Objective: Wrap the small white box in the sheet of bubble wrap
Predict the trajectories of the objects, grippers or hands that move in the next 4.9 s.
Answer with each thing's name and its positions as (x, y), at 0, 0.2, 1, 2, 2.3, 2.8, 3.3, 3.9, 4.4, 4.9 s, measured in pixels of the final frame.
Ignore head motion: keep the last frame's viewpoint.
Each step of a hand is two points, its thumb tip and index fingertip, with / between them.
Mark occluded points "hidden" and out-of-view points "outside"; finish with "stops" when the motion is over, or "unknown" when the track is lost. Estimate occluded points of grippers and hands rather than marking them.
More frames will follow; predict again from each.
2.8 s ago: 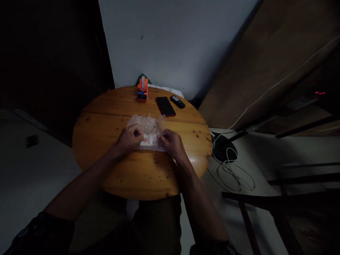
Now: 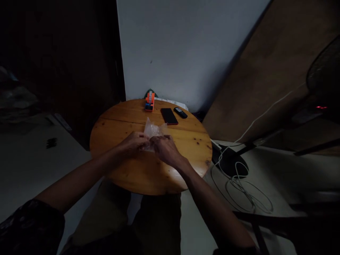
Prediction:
sheet of bubble wrap: (154, 135) (157, 140) (155, 138) (152, 136) (153, 137) (153, 137) (152, 136) (152, 139) (151, 150) (152, 146)
left hand: (149, 142)/(149, 142) (150, 144)/(150, 143) (153, 145)/(155, 142) (151, 143)/(153, 135) (150, 144)/(153, 135) (150, 145)/(155, 142) (150, 145)/(155, 142) (149, 144)/(145, 141) (145, 154)/(154, 141) (151, 144)/(153, 142)
right hand: (156, 146)/(149, 143) (171, 143)/(171, 136) (160, 143)/(163, 132) (153, 147)/(151, 129) (159, 140)/(156, 130) (163, 132)/(165, 128) (151, 128)/(156, 130) (155, 139)/(155, 138) (155, 154)/(150, 148) (153, 141)/(153, 143)

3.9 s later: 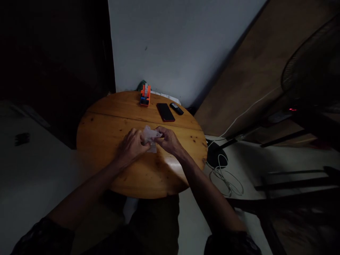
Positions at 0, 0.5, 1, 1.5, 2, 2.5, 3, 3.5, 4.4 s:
sheet of bubble wrap: (151, 138) (150, 149) (151, 145) (152, 143) (149, 146) stops
left hand: (147, 143)/(143, 140) (143, 154)/(153, 140) (150, 144)/(151, 141) (152, 144)/(147, 128) (150, 139)/(146, 126) (150, 141)/(148, 128) stops
right hand: (154, 138)/(154, 137) (154, 154)/(149, 147) (152, 141)/(151, 142) (153, 129)/(155, 134) (150, 141)/(148, 142) (152, 137)/(148, 137) (152, 148)/(148, 143) (152, 145)/(148, 145) (154, 147)/(150, 147)

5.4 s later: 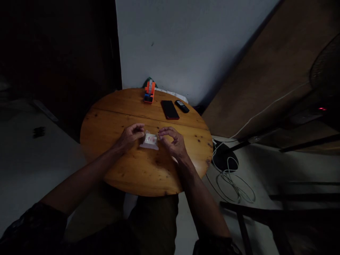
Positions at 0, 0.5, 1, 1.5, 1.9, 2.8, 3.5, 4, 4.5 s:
left hand: (145, 133)/(144, 127) (146, 135)/(145, 128) (145, 135)/(145, 130) (146, 138)/(147, 131) (145, 138)/(148, 132) (147, 140)/(150, 131) (147, 139)/(151, 135) (147, 139)/(151, 138) (147, 139)/(150, 138)
right hand: (160, 137)/(158, 137) (159, 138)/(157, 136) (156, 142)/(154, 132) (153, 140)/(153, 136) (156, 138)/(153, 138) (154, 136)/(151, 139) (153, 140)/(149, 141) (153, 142)/(149, 143) (154, 144)/(149, 143)

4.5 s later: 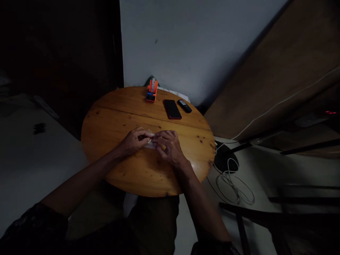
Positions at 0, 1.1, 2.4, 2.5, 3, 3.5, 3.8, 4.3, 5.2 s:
left hand: (149, 139)/(152, 138) (147, 137)/(151, 137) (147, 139)/(149, 137) (147, 138)/(149, 136) (144, 134)/(146, 134) (145, 136)/(146, 135) (145, 135)/(147, 132) (149, 140)/(151, 137) (140, 132)/(142, 129)
right hand: (156, 144)/(151, 143) (156, 140)/(150, 137) (157, 142)/(152, 140) (161, 138)/(157, 136) (153, 144)/(153, 139) (156, 138)/(154, 140) (158, 137)/(156, 139) (157, 137)/(154, 140) (169, 131)/(167, 132)

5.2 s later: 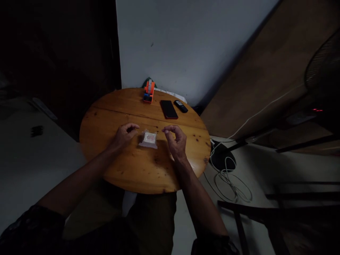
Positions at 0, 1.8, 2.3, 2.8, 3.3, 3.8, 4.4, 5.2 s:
sheet of bubble wrap: (149, 140) (151, 135) (150, 138) (151, 134) (150, 134) (147, 131) (149, 134) (144, 138)
left hand: (137, 132)/(139, 129) (149, 141)/(150, 123) (146, 136)/(149, 127) (141, 128)/(144, 122) (147, 134)/(142, 129) (130, 125)/(128, 121) (136, 138)/(145, 128) unknown

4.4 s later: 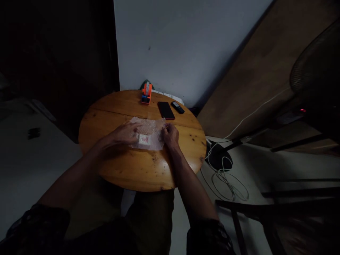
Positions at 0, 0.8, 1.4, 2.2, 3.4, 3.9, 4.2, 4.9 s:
sheet of bubble wrap: (147, 134) (142, 138) (143, 139) (144, 137) (143, 140) stops
small white box: (144, 140) (144, 140) (144, 140) (144, 140) (184, 136) stops
right hand: (164, 128)/(163, 126) (164, 128)/(163, 125) (163, 128)/(163, 125) (164, 130)/(165, 124) (178, 139)/(183, 128) (152, 137)/(151, 130) (152, 136)/(153, 129) (179, 138)/(185, 127)

